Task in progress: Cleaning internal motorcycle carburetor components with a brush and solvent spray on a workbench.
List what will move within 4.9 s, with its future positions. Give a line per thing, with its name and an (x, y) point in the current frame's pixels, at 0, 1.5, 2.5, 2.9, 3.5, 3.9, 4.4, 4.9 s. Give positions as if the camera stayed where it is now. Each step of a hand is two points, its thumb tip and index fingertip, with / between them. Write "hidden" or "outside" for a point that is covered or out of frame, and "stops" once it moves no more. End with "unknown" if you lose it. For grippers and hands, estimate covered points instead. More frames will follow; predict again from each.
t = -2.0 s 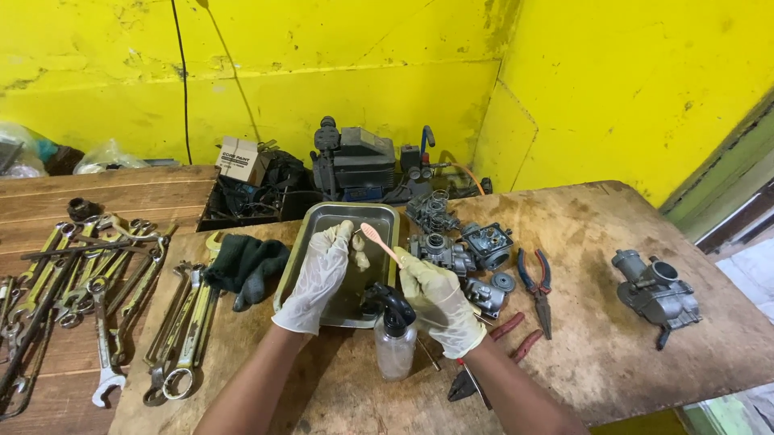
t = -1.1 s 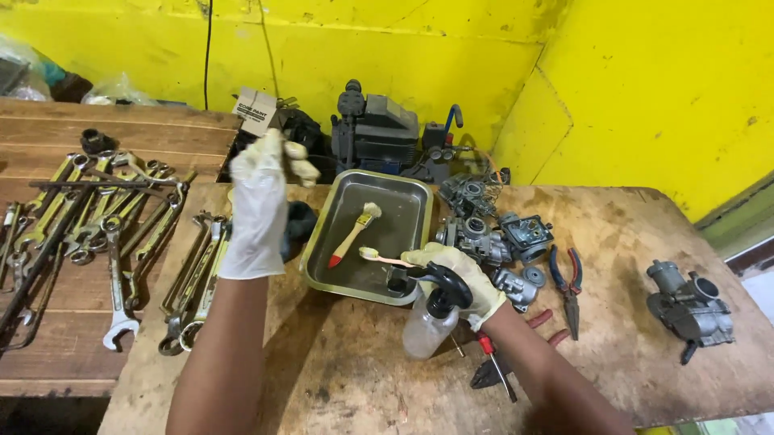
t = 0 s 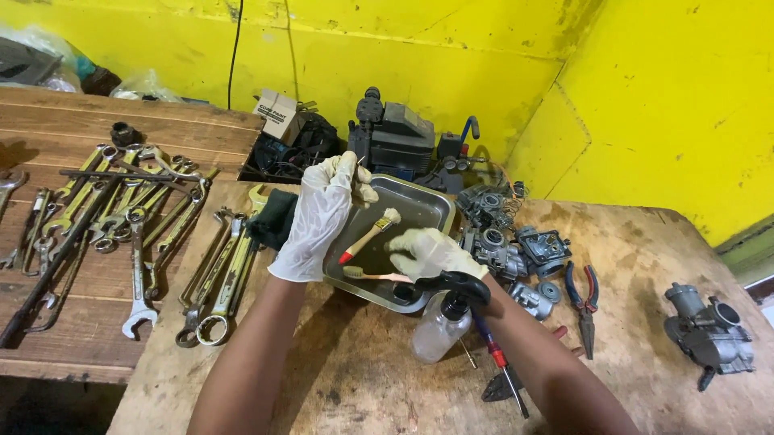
wooden paintbrush with red tip: (368, 237) (359, 256) (370, 276) stops
thin metal pin: (360, 160) (370, 166) (370, 166) (373, 167) (379, 173) (385, 175) (393, 183) (424, 207)
left hand: (357, 155)/(373, 180) (372, 163)/(382, 192) (371, 161)/(384, 190) (375, 163)/(386, 191) (383, 169)/(394, 197) (382, 172)/(394, 198) (390, 177)/(399, 205) (449, 250)/(445, 250)
right hand: (393, 256)/(389, 250) (364, 235)/(360, 228) (368, 239)/(358, 228) (367, 235)/(361, 226) (384, 243)/(372, 236) (403, 250)/(393, 245) (450, 301)/(445, 280) (483, 272)/(480, 258)

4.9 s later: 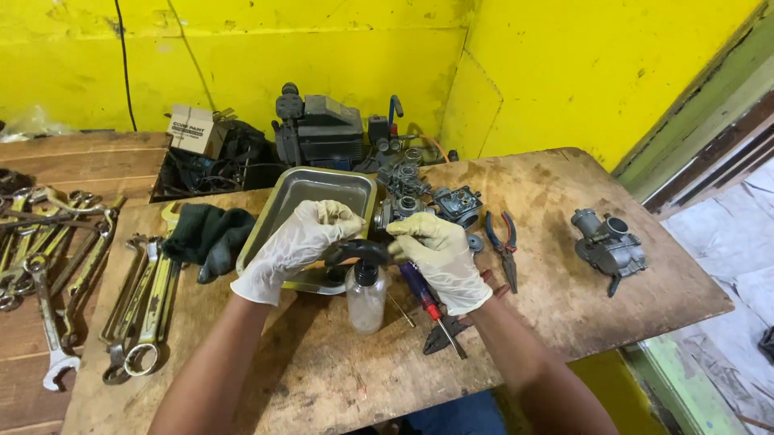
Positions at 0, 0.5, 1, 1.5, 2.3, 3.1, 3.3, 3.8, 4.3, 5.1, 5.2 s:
thin metal pin: (325, 188) (360, 205) (355, 199) (357, 196) (354, 197) (353, 201) (356, 201) hidden hidden hidden hidden
small brass jet: hidden hidden (361, 196) (361, 195) (363, 198) (361, 202) (363, 202) (365, 203) (367, 205) stops
left hand: (359, 224)/(357, 225) (358, 206)/(353, 195) (355, 203)/(346, 190) (358, 196)/(348, 184) (368, 209)/(356, 187) (360, 205)/(359, 187) (365, 206)/(368, 188) (371, 204)/(383, 192) (372, 208)/(375, 189) (376, 217)/(378, 194) (376, 221)/(379, 195)
right hand: (395, 237)/(389, 224) (375, 209)/(378, 198) (360, 194)/(368, 182) (358, 193)/(365, 184) (363, 198)/(367, 192) (364, 206)/(368, 198) (368, 204)/(371, 198) (376, 197)/(379, 197) (360, 211)/(371, 194) (365, 211)/(378, 202) (364, 211)/(376, 203)

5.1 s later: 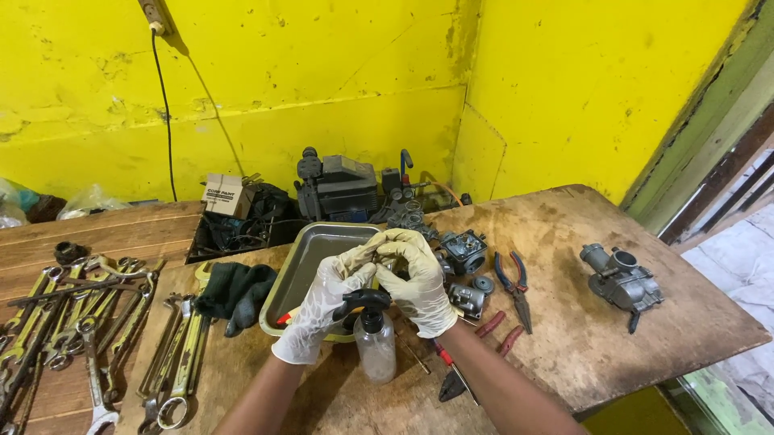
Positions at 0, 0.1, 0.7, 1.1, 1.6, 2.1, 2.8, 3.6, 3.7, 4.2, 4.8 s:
clear spray bottle with black trigger: (375, 344) (375, 344) (375, 344) (375, 344) (375, 344) (375, 344) (375, 344) (375, 344) (375, 344) (372, 341) (290, 355)
small brass jet: (376, 257) (376, 258) (377, 257) hidden hidden hidden (374, 258) hidden hidden hidden (404, 331)
left hand: (382, 265)/(383, 244) (382, 269)/(384, 244) (382, 265)/(381, 241) (377, 264)/(375, 244) (371, 261)/(370, 249) (374, 264)/(371, 256) (383, 269)/(375, 249) (360, 248)/(358, 230) (343, 240)/(346, 224) (315, 230)/(312, 213) (279, 223)/(279, 203)
right hand: (370, 260)/(381, 251) (369, 261)/(379, 253) (372, 261)/(384, 250) (369, 263)/(378, 255) (377, 262)/(382, 259) (379, 262)/(383, 260) (380, 258)/(377, 257) (411, 332)/(418, 322) (428, 316)/(425, 310) (370, 380)/(363, 318) (288, 380)/(294, 347)

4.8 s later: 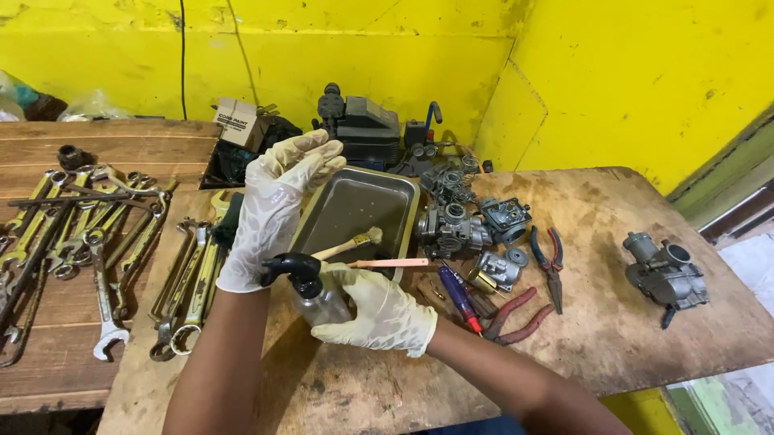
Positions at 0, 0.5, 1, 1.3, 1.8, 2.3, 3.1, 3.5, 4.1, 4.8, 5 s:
pink toothbrush: (389, 262) (389, 262) (359, 261) (355, 257) (356, 238) (345, 239) (371, 203) (379, 204) (373, 224) (384, 226) (386, 229)
black carburetor float: hidden hidden hidden hidden (371, 270) (367, 256) (359, 223) (366, 223) (359, 200) (362, 203) (364, 206)
left hand: (325, 157)/(324, 134) (292, 139)/(290, 115) (268, 127)/(269, 105) (270, 131)/(276, 112) (273, 134)/(280, 113) (279, 135)/(282, 112) (345, 189)/(354, 178) (383, 243)/(392, 216) (366, 220)/(367, 197) (359, 224)/(370, 194) (360, 227)/(370, 196)
right hand: (316, 327)/(324, 294) (334, 340)/(352, 323) (371, 269)/(362, 248) (367, 252)/(361, 256) (377, 240)/(375, 238) (379, 242)/(370, 226) (374, 212)/(383, 190) (373, 214)/(385, 192) (373, 244)/(378, 223) (395, 239)/(385, 238) (395, 240)/(385, 241)

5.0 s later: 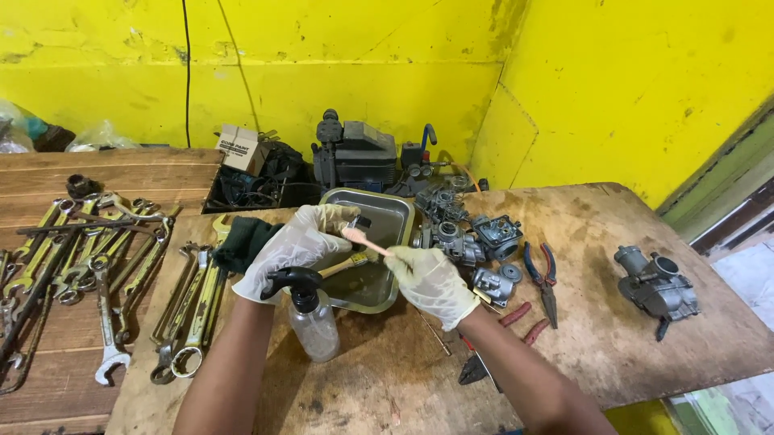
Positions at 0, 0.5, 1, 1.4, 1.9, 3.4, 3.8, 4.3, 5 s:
pink toothbrush: (376, 248) (381, 241) (388, 233) (386, 234) (389, 234) (383, 248) (379, 253) (381, 246) (374, 259)
black carburetor float: (359, 226) (363, 229) (362, 233) (352, 222) (361, 225) (349, 224) (352, 231) (342, 212) (348, 219)
left hand: (355, 246)/(365, 217) (360, 243)/(370, 219) (371, 252)/(376, 230) (365, 244)/(362, 228) (355, 243)/(364, 223) (357, 224)/(367, 210) (363, 225)/(371, 216) (356, 215)/(356, 200) (365, 220)/(362, 209)
right hand: (390, 259)/(381, 259) (394, 258)/(390, 255) (398, 253)/(393, 254) (400, 257)/(393, 250) (399, 254)/(396, 250) (399, 265)/(395, 269) stops

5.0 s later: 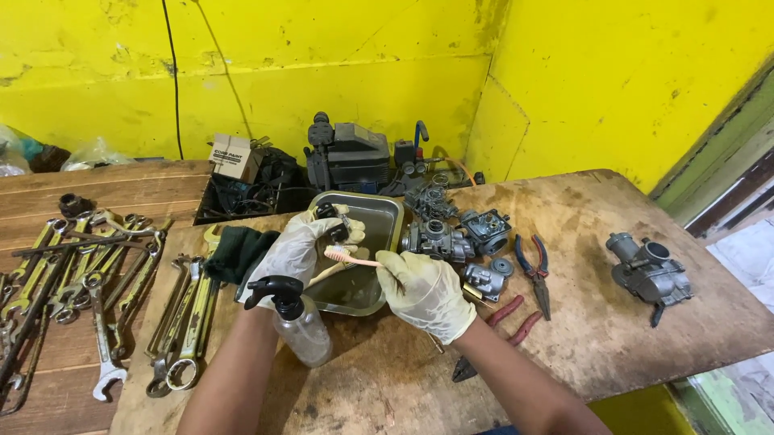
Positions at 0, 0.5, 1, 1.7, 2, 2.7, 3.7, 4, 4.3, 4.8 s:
pink toothbrush: (362, 261) (365, 260) (368, 254) (374, 249) (381, 240) (379, 249) (380, 249) (380, 251) (377, 264) (354, 296)
black carburetor float: (333, 222) (330, 220) (335, 229) (332, 233) (336, 231) (339, 236) (340, 238) (339, 238) (321, 229) (335, 238)
left hand: (351, 222)/(347, 212) (343, 222)/(341, 213) (364, 220)/(355, 219) (360, 230)/(354, 219) (357, 226)/(358, 216) (357, 230)/(360, 219) (357, 235)/(361, 222) (355, 234)/(358, 219) (337, 225)/(342, 211) (356, 232)/(362, 222)
right hand: (381, 269)/(381, 267) (384, 269)/(383, 265) (393, 265)/(392, 259) (389, 262)/(384, 253) (395, 256)/(390, 247) (393, 261)/(394, 258) (394, 259)/(398, 256) (395, 262)/(398, 261) (397, 276)/(390, 268) (372, 291)/(365, 264)

